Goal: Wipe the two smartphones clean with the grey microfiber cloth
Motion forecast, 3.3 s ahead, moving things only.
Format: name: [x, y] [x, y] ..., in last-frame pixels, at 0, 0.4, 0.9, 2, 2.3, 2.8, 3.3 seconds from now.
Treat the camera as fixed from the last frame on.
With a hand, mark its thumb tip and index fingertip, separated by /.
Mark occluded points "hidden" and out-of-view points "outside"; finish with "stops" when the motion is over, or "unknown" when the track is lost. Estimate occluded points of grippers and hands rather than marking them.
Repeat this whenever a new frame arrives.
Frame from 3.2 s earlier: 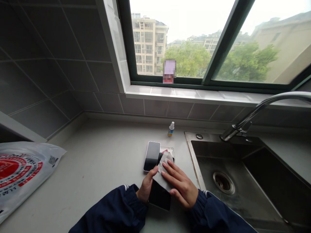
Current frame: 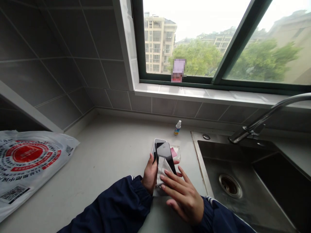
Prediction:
right hand: [168, 201]/[162, 187] [179, 197]/[166, 182] [173, 188]/[165, 182] [169, 190]/[165, 182] [168, 191]/[164, 175] [170, 188]/[164, 176] [170, 187]/[164, 175]

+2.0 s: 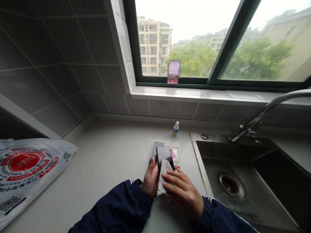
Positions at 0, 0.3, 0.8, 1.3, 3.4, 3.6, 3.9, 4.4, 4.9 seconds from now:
white-backed smartphone: [166, 168] [164, 167] [164, 166] [163, 166] [165, 178] [169, 177] [169, 176] [168, 175] [169, 183]
grey microfiber cloth: [164, 177] [164, 174] [160, 178] [160, 178] [173, 165] [176, 163] [173, 168] [169, 171] [173, 170]
left hand: [154, 156]/[176, 161] [154, 157]/[175, 159] [152, 156]/[173, 157] [151, 157]/[171, 157] [167, 166]/[178, 168] [170, 173]/[172, 156] [172, 174]/[174, 157] [163, 163]/[178, 165] [168, 175]/[175, 163]
right hand: [168, 193]/[164, 184] [166, 194]/[162, 178] [168, 190]/[162, 179] [169, 190]/[162, 177] [176, 178]/[178, 160] [179, 176]/[180, 159] [179, 179]/[175, 163] [174, 190]/[167, 170] [176, 179]/[176, 160]

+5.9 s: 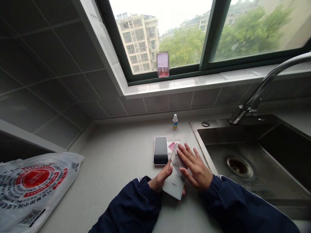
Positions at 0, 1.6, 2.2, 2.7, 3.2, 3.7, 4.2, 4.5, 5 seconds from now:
left hand: [172, 166]/[177, 154] [165, 160]/[186, 162] [167, 161]/[190, 170] [167, 162]/[184, 161] [169, 166]/[186, 164] [169, 165]/[181, 156] [172, 166]/[181, 155] [174, 172]/[185, 161] [167, 159]/[183, 158]
right hand: [181, 168]/[178, 151] [181, 169]/[177, 152] [180, 171]/[176, 153] [178, 178]/[171, 161] [182, 168]/[178, 152] unknown

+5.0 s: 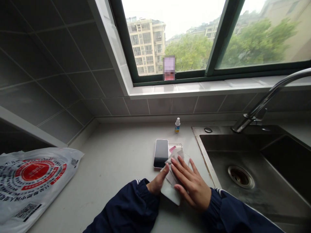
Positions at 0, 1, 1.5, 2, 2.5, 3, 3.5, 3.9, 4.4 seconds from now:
white-backed smartphone: [173, 181] [172, 170] [172, 170] [173, 170] [170, 166] [168, 165] [172, 171] [175, 177] [176, 179]
grey microfiber cloth: [173, 166] [167, 176] [170, 174] [170, 175] [170, 174] [170, 175] [169, 171] [175, 162] hidden
left hand: [168, 163]/[184, 163] [157, 159]/[184, 169] [158, 162]/[182, 164] [159, 162]/[184, 169] [156, 158]/[172, 152] [154, 156]/[170, 150] [159, 159]/[174, 154] [164, 163]/[178, 156] [164, 163]/[177, 156]
right hand: [177, 183]/[172, 166] [174, 197]/[166, 191] [172, 195]/[168, 190] [172, 194]/[166, 188] [175, 191]/[167, 187] [180, 191]/[170, 188] [174, 192]/[167, 178] [178, 178]/[177, 158] unknown

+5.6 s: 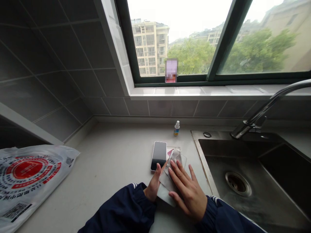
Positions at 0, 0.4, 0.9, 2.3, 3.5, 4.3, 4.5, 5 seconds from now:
white-backed smartphone: [170, 181] [168, 179] [169, 175] [165, 161] [171, 172] [171, 177] [173, 183] [169, 173]
grey microfiber cloth: [172, 166] [169, 169] [176, 163] [171, 168] [176, 165] [175, 165] [176, 164] [174, 174]
left hand: [160, 163]/[177, 158] [158, 161]/[173, 156] [163, 161]/[175, 156] [162, 163]/[170, 153] [165, 165]/[171, 156] [163, 166]/[174, 159] [168, 170]/[177, 163] [163, 164]/[172, 157]
right hand: [172, 190]/[169, 169] [175, 186]/[169, 167] [180, 176]/[176, 159] [177, 181]/[172, 164] [177, 184]/[173, 164] [175, 185]/[172, 164] [178, 178]/[173, 161] [182, 192]/[173, 177]

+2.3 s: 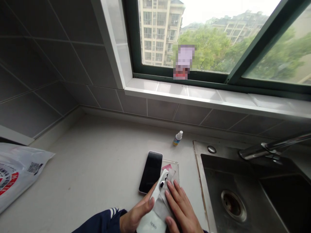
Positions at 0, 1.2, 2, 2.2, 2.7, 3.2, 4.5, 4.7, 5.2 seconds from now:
white-backed smartphone: [157, 207] [164, 220] [162, 226] outside [161, 220] [159, 216] [175, 187] [173, 186] [171, 185]
grey microfiber cloth: [164, 198] [171, 200] [170, 201] [171, 201] [167, 216] [180, 232] [184, 215] [182, 211] [179, 209]
left hand: [153, 199]/[166, 180] [156, 202]/[167, 182] [154, 202]/[170, 188] [160, 210]/[173, 194] [154, 200]/[168, 186] [150, 195]/[168, 185] [161, 183]/[151, 157] [158, 180]/[148, 154] [156, 181]/[145, 154]
right hand: [169, 217]/[166, 193] [169, 231]/[168, 201] [166, 229]/[166, 201] [171, 220]/[168, 199] outside/[165, 225] [191, 231]/[186, 227] [176, 184]/[176, 179] [175, 182]/[177, 172] [175, 183]/[179, 169]

